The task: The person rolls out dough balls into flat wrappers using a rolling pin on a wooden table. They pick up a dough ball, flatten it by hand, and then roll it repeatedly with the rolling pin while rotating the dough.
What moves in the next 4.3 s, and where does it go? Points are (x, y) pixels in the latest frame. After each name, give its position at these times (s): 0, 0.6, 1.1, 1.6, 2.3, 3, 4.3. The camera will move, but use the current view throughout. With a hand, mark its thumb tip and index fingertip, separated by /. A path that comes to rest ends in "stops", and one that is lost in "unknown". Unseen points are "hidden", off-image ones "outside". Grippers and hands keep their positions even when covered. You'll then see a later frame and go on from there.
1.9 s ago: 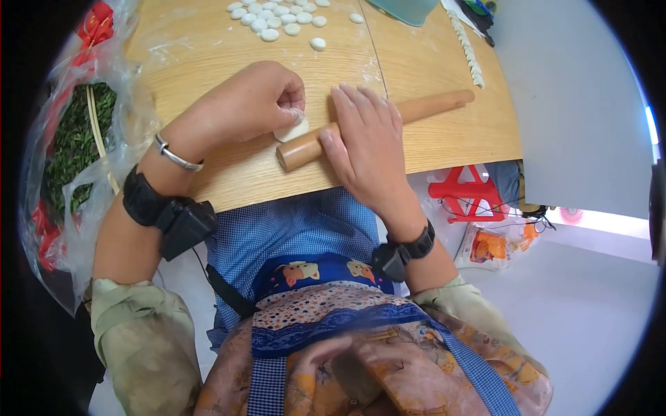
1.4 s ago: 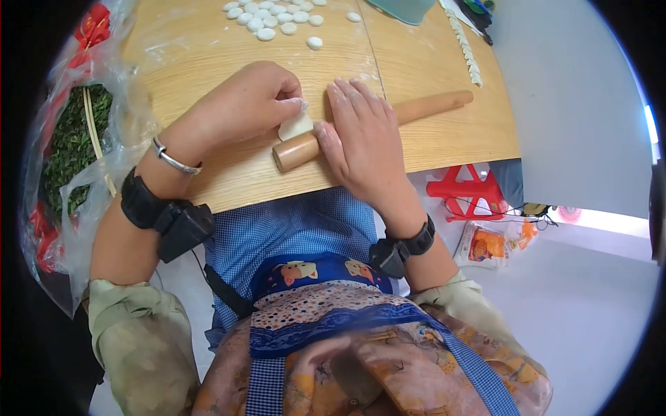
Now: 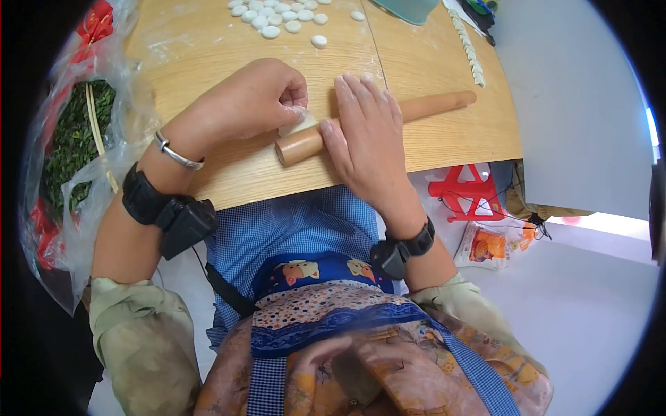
wooden rolling pin: (379, 119) (378, 119) (379, 125) (381, 118) (389, 136) (378, 110) (386, 128)
left hand: (303, 110)/(291, 108) (304, 94)/(287, 100) (299, 106)/(292, 104) (303, 97)/(292, 101) (298, 113)/(300, 107) (300, 101)/(291, 103) (296, 114)/(295, 102)
right hand: (321, 126)/(343, 81) (321, 127)/(343, 84) (326, 147)/(348, 99) (321, 126)/(342, 84) (338, 167)/(360, 118) (318, 110)/(338, 73) (334, 158)/(357, 110)

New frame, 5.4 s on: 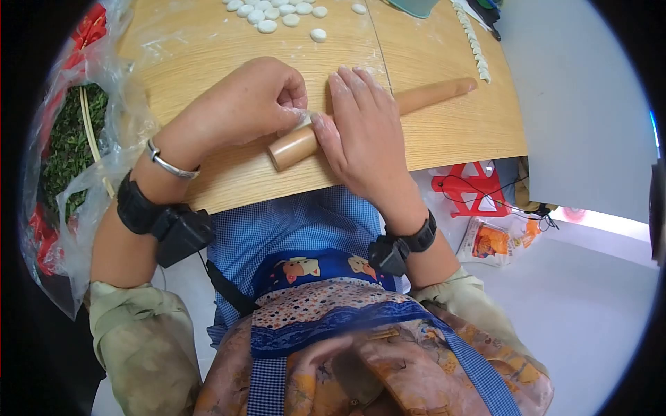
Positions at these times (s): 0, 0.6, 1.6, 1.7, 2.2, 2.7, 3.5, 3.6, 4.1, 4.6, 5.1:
wooden rolling pin: (377, 112) (384, 135) (381, 122) (378, 112) (384, 130) (375, 104) (378, 104) (376, 101) (389, 134) (381, 110) (385, 127)
flat round dough wrapper: (300, 122) (296, 125) (300, 126) (304, 117) (300, 126) (308, 110) (312, 106) (311, 109) (307, 126) (312, 109) (302, 123)
left hand: (296, 114)/(291, 110) (297, 111)/(291, 107) (298, 113)/(290, 110) (298, 111)/(290, 108) (302, 110)/(295, 107) (304, 98)/(290, 108) (311, 93)/(291, 108) (309, 98)/(290, 106) (301, 119)/(296, 115) (306, 98)/(288, 102) (299, 106)/(289, 106)
right hand: (311, 121)/(339, 78) (334, 168)/(360, 115) (323, 137)/(349, 90) (316, 118)/(341, 73) (332, 163)/(359, 107) (309, 107)/(339, 62) (314, 104)/(340, 63) (311, 97)/(337, 59) (340, 156)/(363, 109) (320, 103)/(346, 63) (335, 145)/(359, 98)

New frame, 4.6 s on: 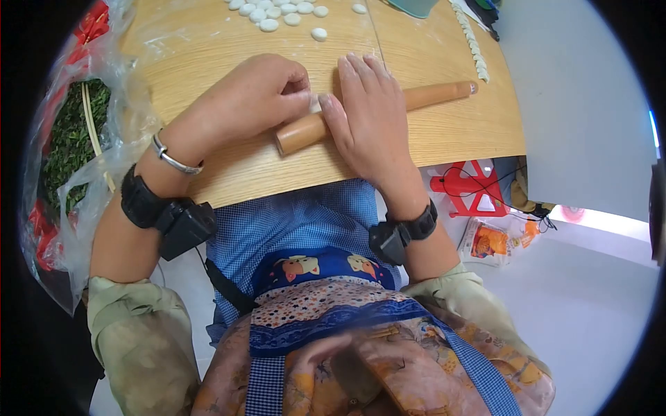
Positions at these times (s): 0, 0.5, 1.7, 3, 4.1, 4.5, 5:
wooden rolling pin: (381, 107) (385, 125) (392, 136) (380, 123) (403, 123) stops
flat round dough wrapper: (313, 106) (303, 119) (307, 121) (296, 124) (181, 29) stops
small white dough piece: (318, 33) (318, 33) (318, 33) (318, 33) (318, 33) (320, 34) (283, 75)
left hand: (307, 96)/(289, 99) (300, 103)/(290, 103) (300, 120)/(308, 99) (293, 108)/(286, 105) (168, 23)/(165, 20) (315, 53)/(340, 30) (293, 77)/(289, 58)
right hand: (321, 101)/(347, 61) (336, 142)/(359, 96) (347, 165)/(364, 120) (332, 139)/(356, 90) (348, 151)/(364, 106) stops

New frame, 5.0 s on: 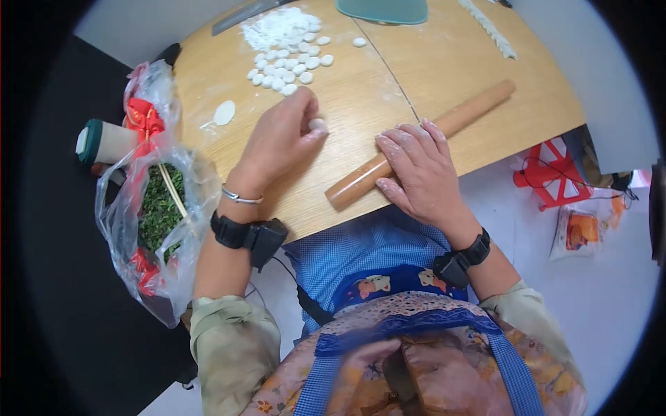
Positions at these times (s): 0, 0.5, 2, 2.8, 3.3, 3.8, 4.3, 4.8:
wooden rolling pin: (423, 139) (422, 140) (422, 140) (420, 143) (418, 145) (412, 155) (396, 141) (405, 165)
small white dough piece: (317, 127) (317, 123) (327, 133) (325, 136) (324, 137) (346, 165) stops
left hand: (319, 130)/(310, 117) (318, 131)/(320, 110) (346, 102)/(361, 89) (350, 113)/(359, 96) (325, 138)/(327, 127) (345, 168)/(339, 163) (340, 136)/(332, 145) (340, 163)/(335, 159)

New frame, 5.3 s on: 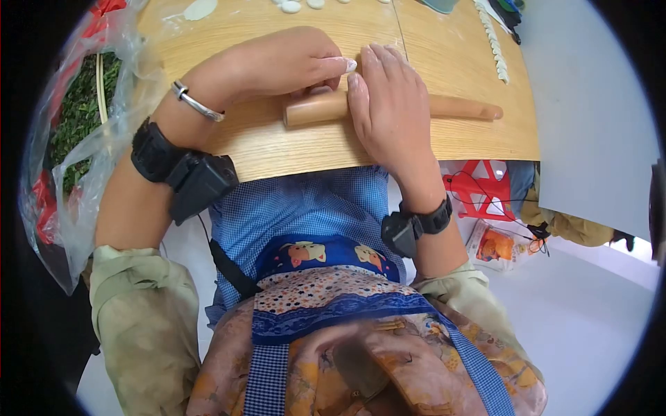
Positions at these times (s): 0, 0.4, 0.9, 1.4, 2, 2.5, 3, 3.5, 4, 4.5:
wooden rolling pin: (396, 105) (399, 117) (398, 109) (402, 132) (396, 102) (398, 123) (395, 105) (398, 113) (395, 105) (397, 103)
small white dough piece: (321, 92) (317, 102) (325, 98) (328, 107) (325, 107) (322, 107) (331, 94) (327, 103) (330, 100) (323, 99)
left hand: (350, 68)/(322, 84) (325, 91)/(317, 87) (340, 78)/(318, 91) (325, 97)/(319, 91) (333, 83)/(314, 82) (330, 91)/(320, 91) (332, 88)/(318, 89) (335, 87)/(324, 89) (331, 89)/(326, 86) (341, 70)/(316, 86)
right hand: (347, 82)/(366, 49) (351, 110)/(374, 74) (350, 84)/(367, 55) (358, 141)/(381, 99) (342, 77)/(367, 46) (349, 128)/(379, 85) (345, 88)/(370, 53) (350, 115)/(374, 73) (346, 101)/(373, 64) (346, 98)/(371, 63)

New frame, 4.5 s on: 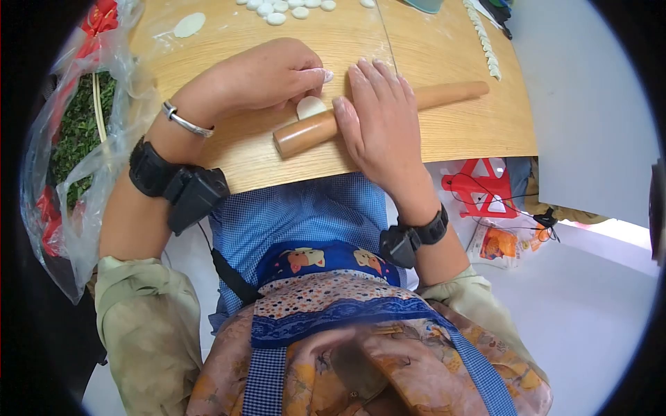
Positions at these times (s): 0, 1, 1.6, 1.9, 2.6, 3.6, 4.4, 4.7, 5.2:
wooden rolling pin: (384, 107) (381, 103) (389, 121) (380, 101) (388, 121) (388, 119) (385, 113) (387, 115) (375, 86)
left hand: (327, 78)/(304, 96) (329, 77)/(303, 96) (309, 104)/(307, 101) (320, 85)/(303, 96) (322, 94)/(310, 97) (313, 101)/(313, 95) (315, 101)/(309, 99) (318, 93)/(313, 91) (323, 80)/(306, 92)
right hand: (333, 106)/(357, 69) (329, 96)/(352, 64) (348, 140)/(373, 96) (329, 94)/(350, 62) (347, 139)/(373, 95) (348, 138)/(376, 94) (344, 126)/(371, 84) (347, 130)/(373, 87) (315, 71)/(342, 46)

